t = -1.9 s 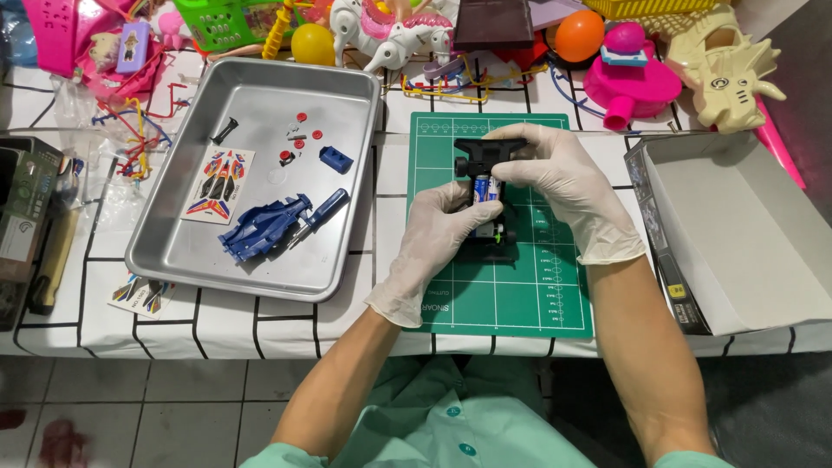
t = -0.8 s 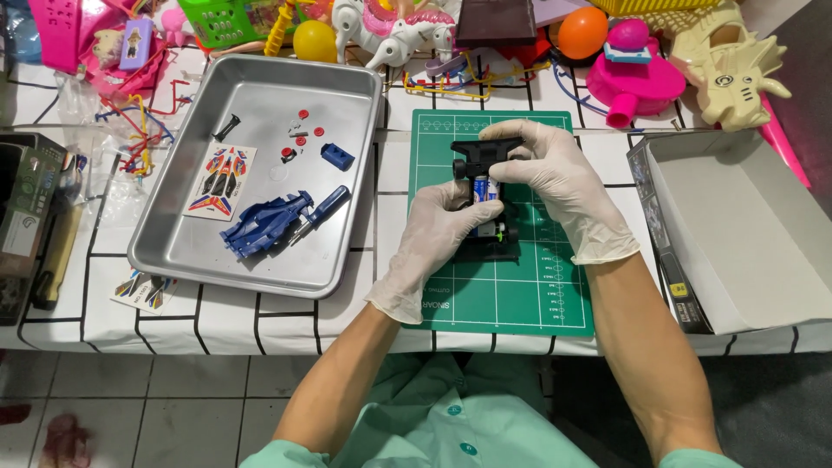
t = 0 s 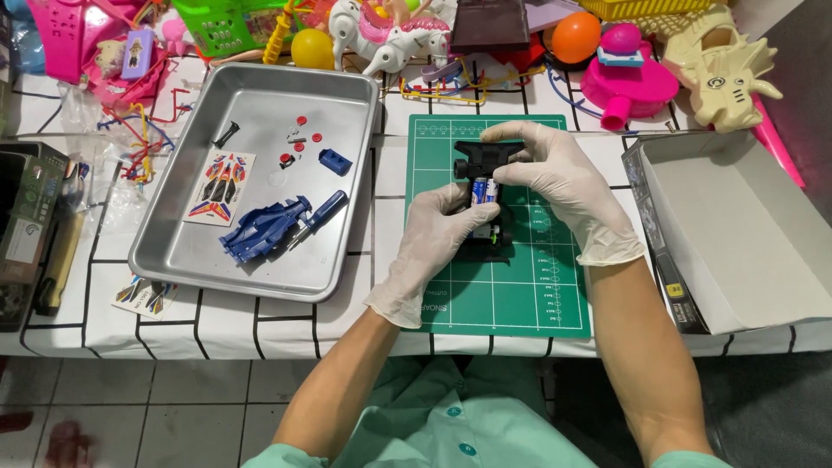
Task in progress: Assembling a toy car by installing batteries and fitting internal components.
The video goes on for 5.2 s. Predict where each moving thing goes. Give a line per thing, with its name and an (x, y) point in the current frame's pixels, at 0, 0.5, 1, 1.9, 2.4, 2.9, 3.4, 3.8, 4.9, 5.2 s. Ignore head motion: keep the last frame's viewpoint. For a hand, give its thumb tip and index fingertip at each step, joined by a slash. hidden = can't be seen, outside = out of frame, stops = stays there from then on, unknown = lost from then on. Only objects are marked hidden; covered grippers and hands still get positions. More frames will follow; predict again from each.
right hand: (493, 180)/(481, 134) (482, 184)/(480, 138) (484, 182)/(478, 137) (485, 176)/(476, 123) (489, 162)/(475, 126) (484, 165)/(470, 127) (486, 165)/(473, 127) (490, 161)/(472, 126) stops

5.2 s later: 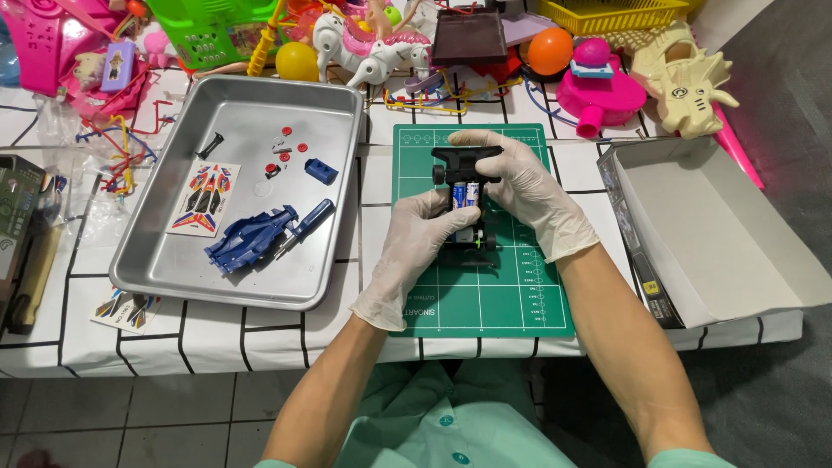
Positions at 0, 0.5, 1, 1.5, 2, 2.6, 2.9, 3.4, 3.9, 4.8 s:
blue and white AA battery: (472, 200) (473, 202) (473, 203) (473, 204) (472, 203) (472, 203) (472, 203) (470, 201) (470, 199) (459, 189)
left hand: (488, 214)/(481, 196) (490, 216)/(482, 196) (489, 215)/(481, 198) (491, 217)/(482, 198) (489, 216)/(481, 197) (489, 216)/(481, 197) (491, 215)/(482, 198) (493, 212)/(482, 192) (490, 209)/(478, 192) (452, 184)/(461, 202)
right hand: (473, 167)/(452, 135) (471, 170)/(453, 138) (471, 170)/(454, 139) (471, 171)/(453, 141) (470, 171)/(454, 141) (471, 170)/(456, 142) (473, 161)/(457, 136) (476, 169)/(464, 136) (466, 175)/(463, 141) (466, 180)/(459, 161)

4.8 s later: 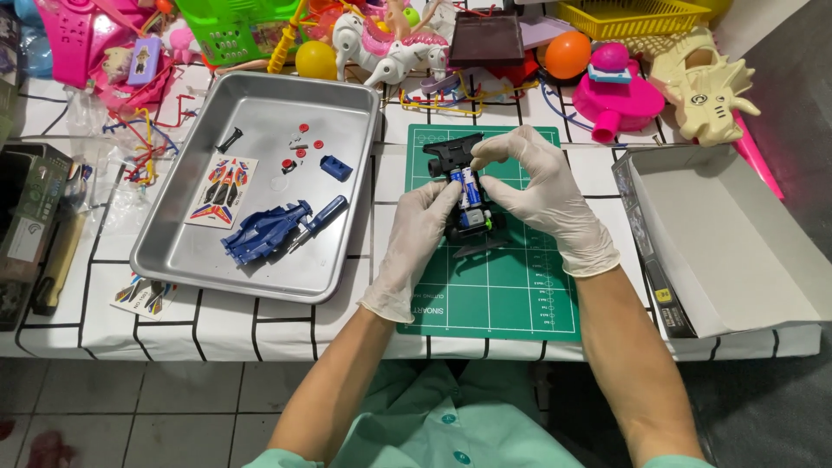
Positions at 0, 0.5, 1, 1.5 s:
left hand: (465, 182)/(473, 200) (472, 188)/(474, 206) (464, 183)/(473, 196) (459, 202)/(469, 189)
right hand: (480, 178)/(473, 159) (479, 187)/(462, 152) (467, 183)/(468, 143) (506, 168)/(475, 156)

